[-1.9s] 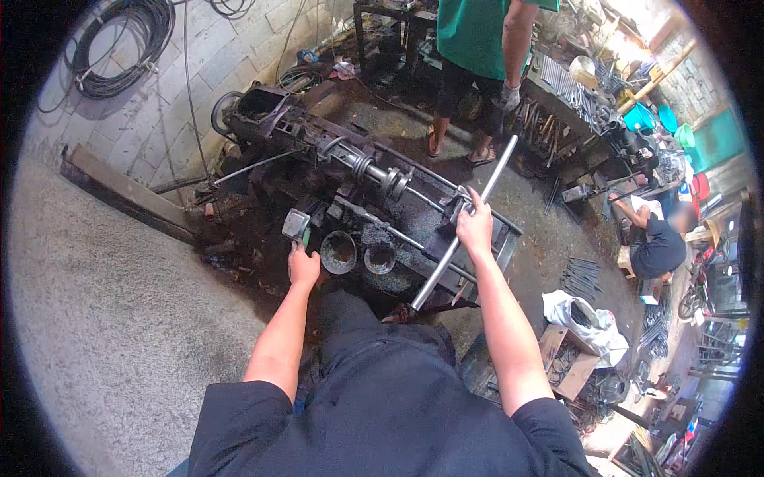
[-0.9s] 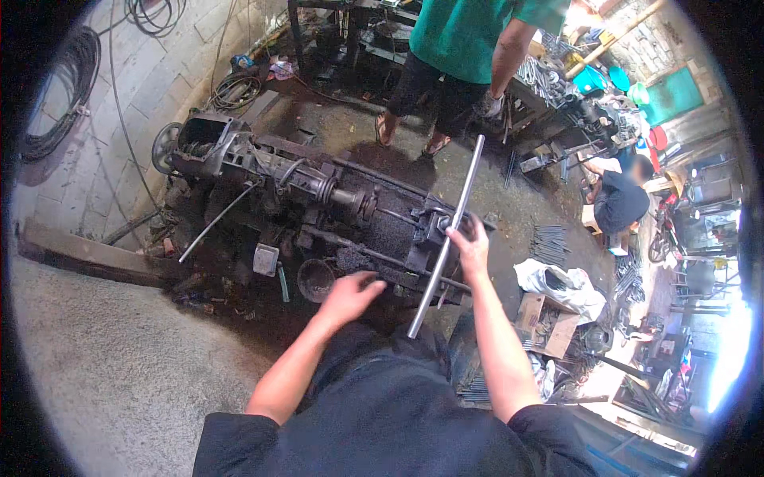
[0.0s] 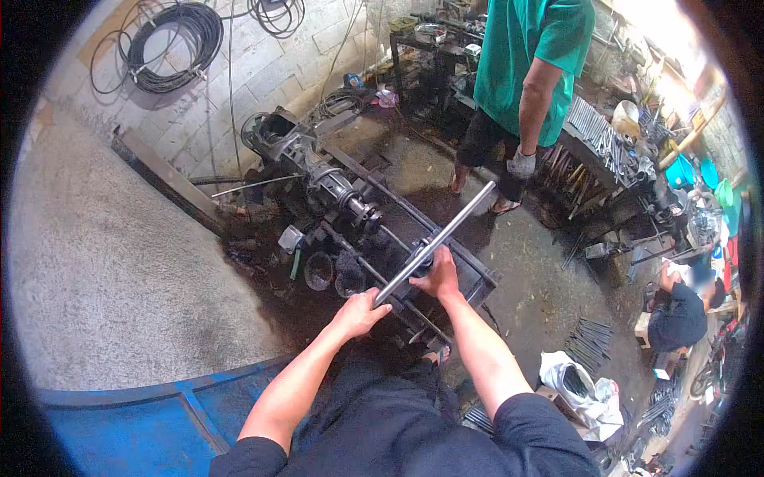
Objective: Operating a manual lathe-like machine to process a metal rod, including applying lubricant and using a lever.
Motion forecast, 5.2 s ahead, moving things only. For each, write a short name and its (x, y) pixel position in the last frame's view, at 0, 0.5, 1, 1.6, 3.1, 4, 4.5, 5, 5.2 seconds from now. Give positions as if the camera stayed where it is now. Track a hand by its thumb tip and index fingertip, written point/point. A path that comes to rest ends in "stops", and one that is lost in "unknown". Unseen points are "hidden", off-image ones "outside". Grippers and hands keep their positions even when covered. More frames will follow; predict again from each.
long steel T-handle bar: (432, 246) (470, 277) (471, 276) (472, 281) (453, 286) (449, 285) (464, 285) (476, 295) (483, 290)
sliding steel vise carriage: (415, 265) (448, 291) stops
left hand: (389, 306)/(376, 302) (424, 345)/(414, 341) (422, 348)/(410, 350) (414, 371)/(397, 369) (401, 347)/(392, 347) (400, 348)/(390, 345) (420, 357)/(400, 363) (427, 377)/(407, 383) (424, 381)/(408, 392)
right hand: (411, 280)/(433, 243) (465, 290)/(473, 257) (488, 234)/(493, 232) (490, 238)/(495, 233) (487, 228)/(492, 227) (486, 224)/(490, 221) (507, 210)/(519, 201) (519, 214)/(517, 227) (519, 211)/(517, 222)

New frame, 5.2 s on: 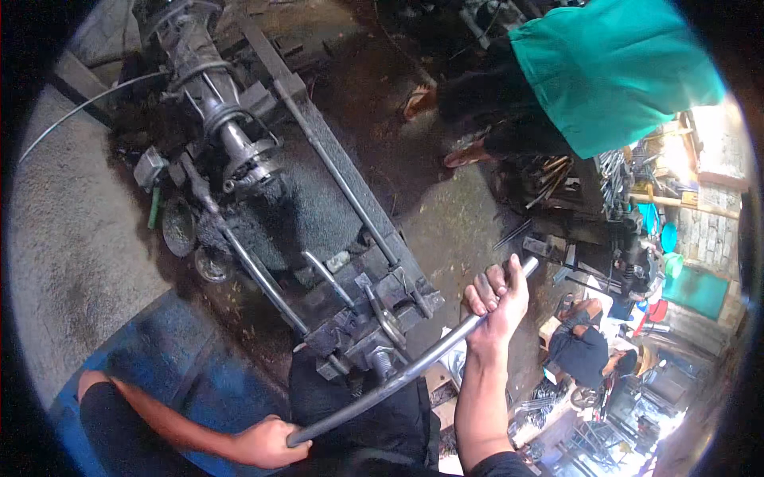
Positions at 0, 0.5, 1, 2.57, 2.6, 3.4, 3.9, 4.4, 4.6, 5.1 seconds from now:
long steel T-handle bar: (415, 368) (417, 366) (412, 347) (321, 341) (322, 344) (388, 340) (393, 340) (396, 348) (405, 333) (406, 322)
thin dark metal rod: (334, 284) (334, 284) (334, 284) hidden hidden (352, 282) (350, 278) (345, 257) stops
left hand: (312, 448)/(292, 450) (317, 451)/(309, 450) (323, 439)/(300, 445) (436, 430)/(441, 427) (419, 431)/(423, 426) (343, 295)/(350, 286) (340, 281)/(355, 280) (322, 243)/(326, 238) (316, 242)/(317, 239) (315, 237)/(322, 234)
right hand: (517, 257)/(508, 275) (510, 248)/(505, 263) (493, 234)/(492, 246) (217, 283)/(240, 268) (219, 289)/(242, 275) (308, 391)/(332, 379) (312, 399)/(337, 386) (329, 401)/(359, 391) (362, 409)/(385, 400) (377, 412)/(395, 402)

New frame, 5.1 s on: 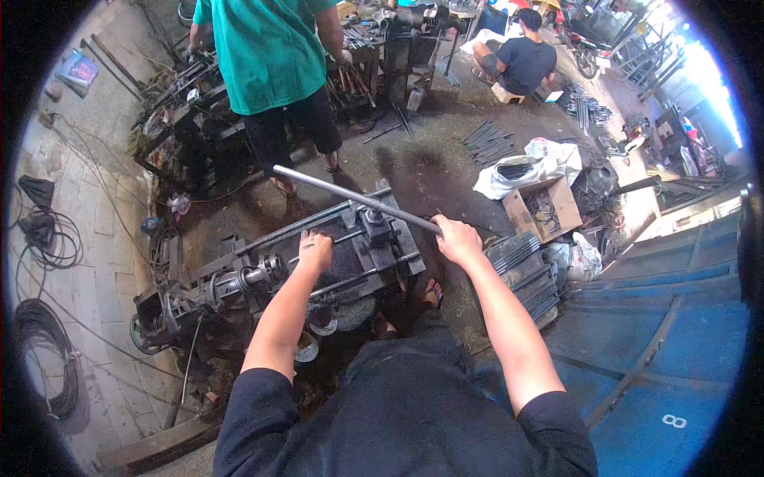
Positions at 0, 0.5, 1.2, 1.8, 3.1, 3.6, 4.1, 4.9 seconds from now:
long steel T-handle bar: (368, 203) (366, 205) (370, 208) (366, 211) (361, 225) (364, 221) (367, 208) (367, 208)
thin dark metal rod: (343, 240) (332, 245) (332, 252) (334, 253) (333, 277) (336, 273) (325, 315) (291, 232)
left hand: (323, 253)/(325, 249) (308, 260)/(308, 256) (311, 264)/(310, 261) (324, 265)/(323, 261) (334, 273)/(334, 273) (339, 275)/(339, 274) (324, 322)/(323, 321) (278, 247)/(272, 225)
right hand: (441, 236)/(436, 222) (439, 221)/(437, 218) (439, 209)/(435, 205) (435, 199)/(431, 196) (354, 215)/(384, 189) (385, 211)/(369, 204) (356, 268)/(347, 258) (321, 235)/(300, 220)

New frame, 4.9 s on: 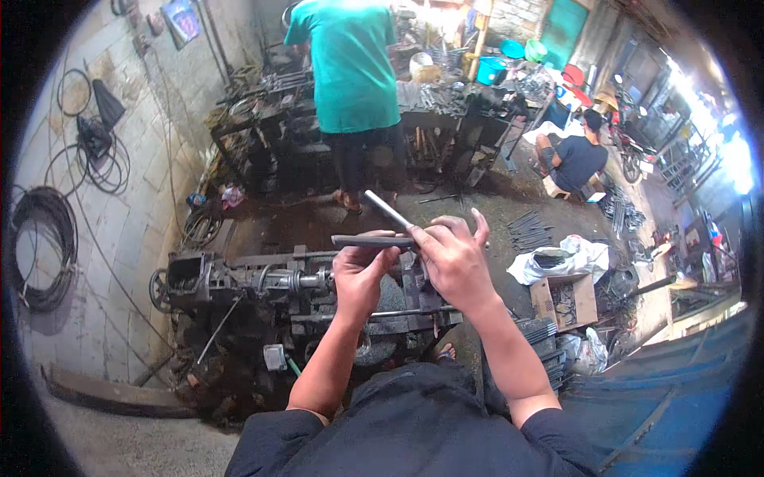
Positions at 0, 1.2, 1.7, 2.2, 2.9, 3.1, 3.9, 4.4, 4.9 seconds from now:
long steel T-handle bar: (427, 240) (427, 240) (427, 240) (427, 240) (427, 240) (427, 240) (442, 262) (437, 261) (436, 261)
thin dark metal rod: (403, 242) (434, 256) (503, 247) (487, 289) (474, 285) (474, 285) (412, 288) (403, 284) (405, 280)
left hand: (392, 250)/(391, 231) (254, 283)/(312, 188) (329, 227)/(348, 215) (399, 283)/(397, 285) (392, 286)/(391, 283) (393, 287)/(391, 283) (358, 284)/(365, 284) (355, 280)/(364, 279) (367, 275)/(379, 273)
right hand: (423, 253)/(413, 236) (483, 251)/(471, 242) (536, 245)/(525, 245) (497, 286)/(491, 289) (473, 282)/(467, 285) (469, 283)/(464, 286) (456, 267)/(448, 255) (441, 278)/(433, 274) (449, 276)/(430, 257)

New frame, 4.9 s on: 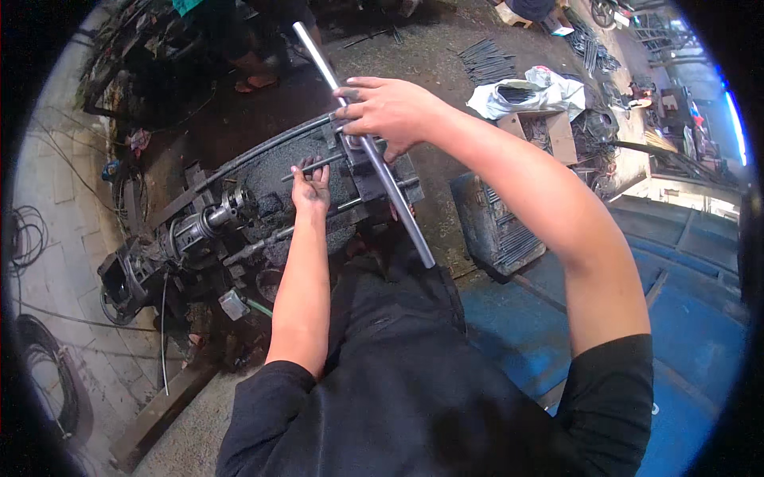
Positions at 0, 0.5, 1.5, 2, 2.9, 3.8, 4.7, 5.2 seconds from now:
long steel T-handle bar: (364, 137) (362, 144) (361, 131) (364, 128) (360, 153) (367, 142) (358, 169) (340, 171)
left hand: (289, 168)/(303, 159) (302, 165)/(308, 159) (308, 164)/(313, 163) (333, 179)/(336, 178) (458, 186)/(458, 202) (454, 206)/(451, 219) (414, 237)/(415, 246) (340, 279)/(333, 284)
right hand: (391, 152)/(354, 134) (371, 160)/(372, 125) (418, 149)/(418, 139) (448, 138)/(459, 149) (295, 115)/(290, 121) (323, 108)/(319, 104) (288, 91)/(284, 93) (348, 75)/(341, 72)

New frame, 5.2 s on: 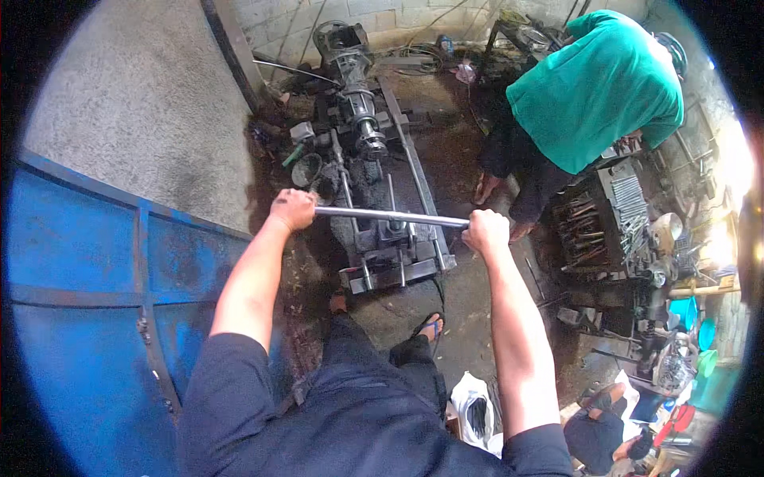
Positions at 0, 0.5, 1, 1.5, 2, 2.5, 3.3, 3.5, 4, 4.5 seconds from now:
small pink-handled brush: (351, 266) (351, 266) (351, 266) (351, 266) (351, 266) (351, 266) (355, 279) (355, 286) (343, 280) (318, 265)
left hand: (310, 208)/(308, 204) (336, 210)/(328, 205) (328, 214)/(325, 215) (330, 206)/(327, 200) (349, 163)/(348, 161) (354, 168)/(353, 165) (356, 269)/(360, 266) (358, 277)/(363, 275) (352, 271)/(354, 271) (340, 192)/(346, 191)
right hand: (474, 231)/(478, 226) (485, 236)/(489, 235) (490, 235)/(493, 232) (483, 232)/(485, 230) (466, 267)/(473, 267) (470, 271)/(477, 271) (349, 279)/(350, 284) (353, 284)/(351, 288) (332, 285)/(333, 290) (302, 279)/(305, 276)

